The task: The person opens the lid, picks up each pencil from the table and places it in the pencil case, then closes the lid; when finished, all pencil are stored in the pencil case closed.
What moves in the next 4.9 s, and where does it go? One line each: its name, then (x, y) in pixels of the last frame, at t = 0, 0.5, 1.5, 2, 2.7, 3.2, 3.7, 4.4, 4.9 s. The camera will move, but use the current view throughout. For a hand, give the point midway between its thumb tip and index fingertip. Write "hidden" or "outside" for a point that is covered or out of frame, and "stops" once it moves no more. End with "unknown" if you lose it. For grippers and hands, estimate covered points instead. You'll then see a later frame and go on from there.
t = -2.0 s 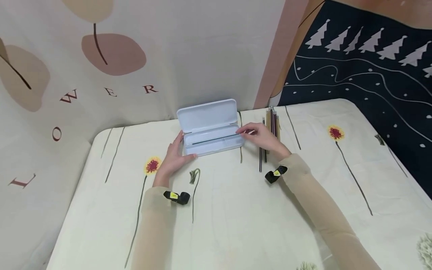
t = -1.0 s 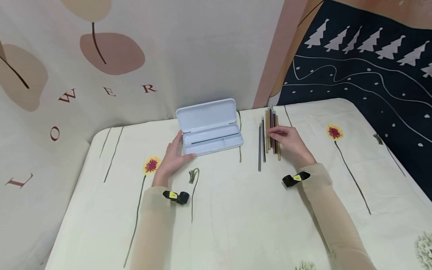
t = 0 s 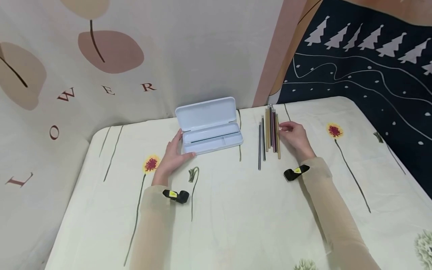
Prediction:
yellow pencil: (278, 137) (278, 136) (281, 124) (275, 122) (261, 126) (247, 127) (234, 129) (218, 130) (211, 131)
right hand: (275, 128) (273, 128) (278, 125) (274, 125) (259, 127) (245, 130) (233, 130) (217, 131) (209, 130)

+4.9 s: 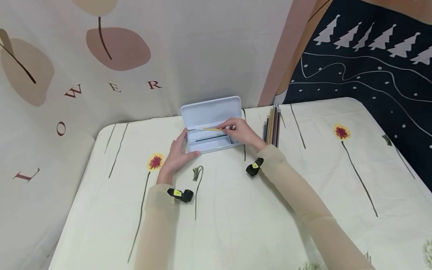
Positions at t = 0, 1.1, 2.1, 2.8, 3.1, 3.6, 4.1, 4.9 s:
right hand: (214, 129) (207, 133) (213, 136) (232, 133) (240, 131) (253, 130) (267, 127) (275, 126)

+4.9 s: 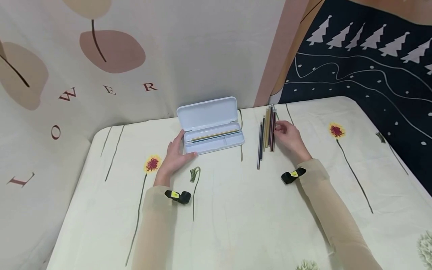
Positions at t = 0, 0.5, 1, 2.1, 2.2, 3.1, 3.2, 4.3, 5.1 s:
black pencil: (274, 130) (274, 129) (275, 128) (271, 118) (268, 118) (245, 123) (243, 123) (218, 125) (209, 130)
right hand: (271, 126) (269, 126) (270, 125) (274, 125) (272, 125) (251, 127) (248, 128) (222, 127) (209, 130)

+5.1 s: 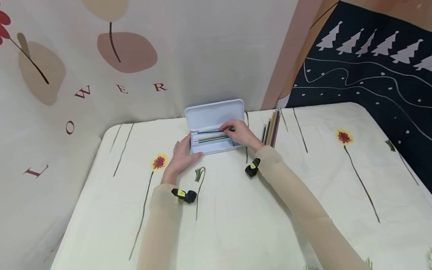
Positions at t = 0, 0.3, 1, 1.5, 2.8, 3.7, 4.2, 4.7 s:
red pencil: (277, 130) (277, 130) (277, 130) (277, 130) (275, 132) (283, 129) (279, 127) (259, 134)
right hand: (216, 131) (215, 132) (216, 133) (224, 132) (272, 130) (277, 130) (276, 131) (257, 135)

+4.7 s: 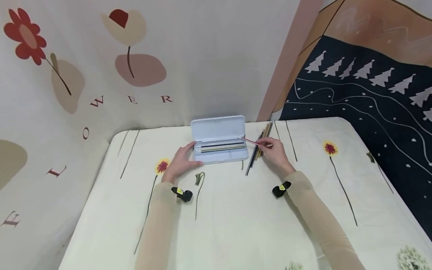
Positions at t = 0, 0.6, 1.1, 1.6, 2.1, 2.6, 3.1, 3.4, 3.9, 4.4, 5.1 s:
red pencil: (254, 143) (233, 144) (222, 143) stops
right hand: (252, 144) (232, 144) (221, 143) (214, 144) (212, 145) (220, 141) (236, 138) (249, 137) (262, 138) (262, 139) (264, 141)

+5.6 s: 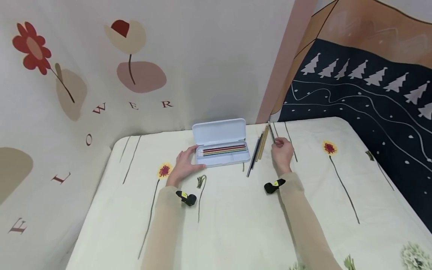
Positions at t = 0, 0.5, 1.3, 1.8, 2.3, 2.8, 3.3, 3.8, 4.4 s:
dark blue pencil: (273, 137) (260, 135) (237, 141) (228, 142) (223, 147) stops
right hand: (269, 142) (261, 144) (242, 147) (232, 144) (225, 147) (222, 150) (222, 151) (226, 148) (235, 145)

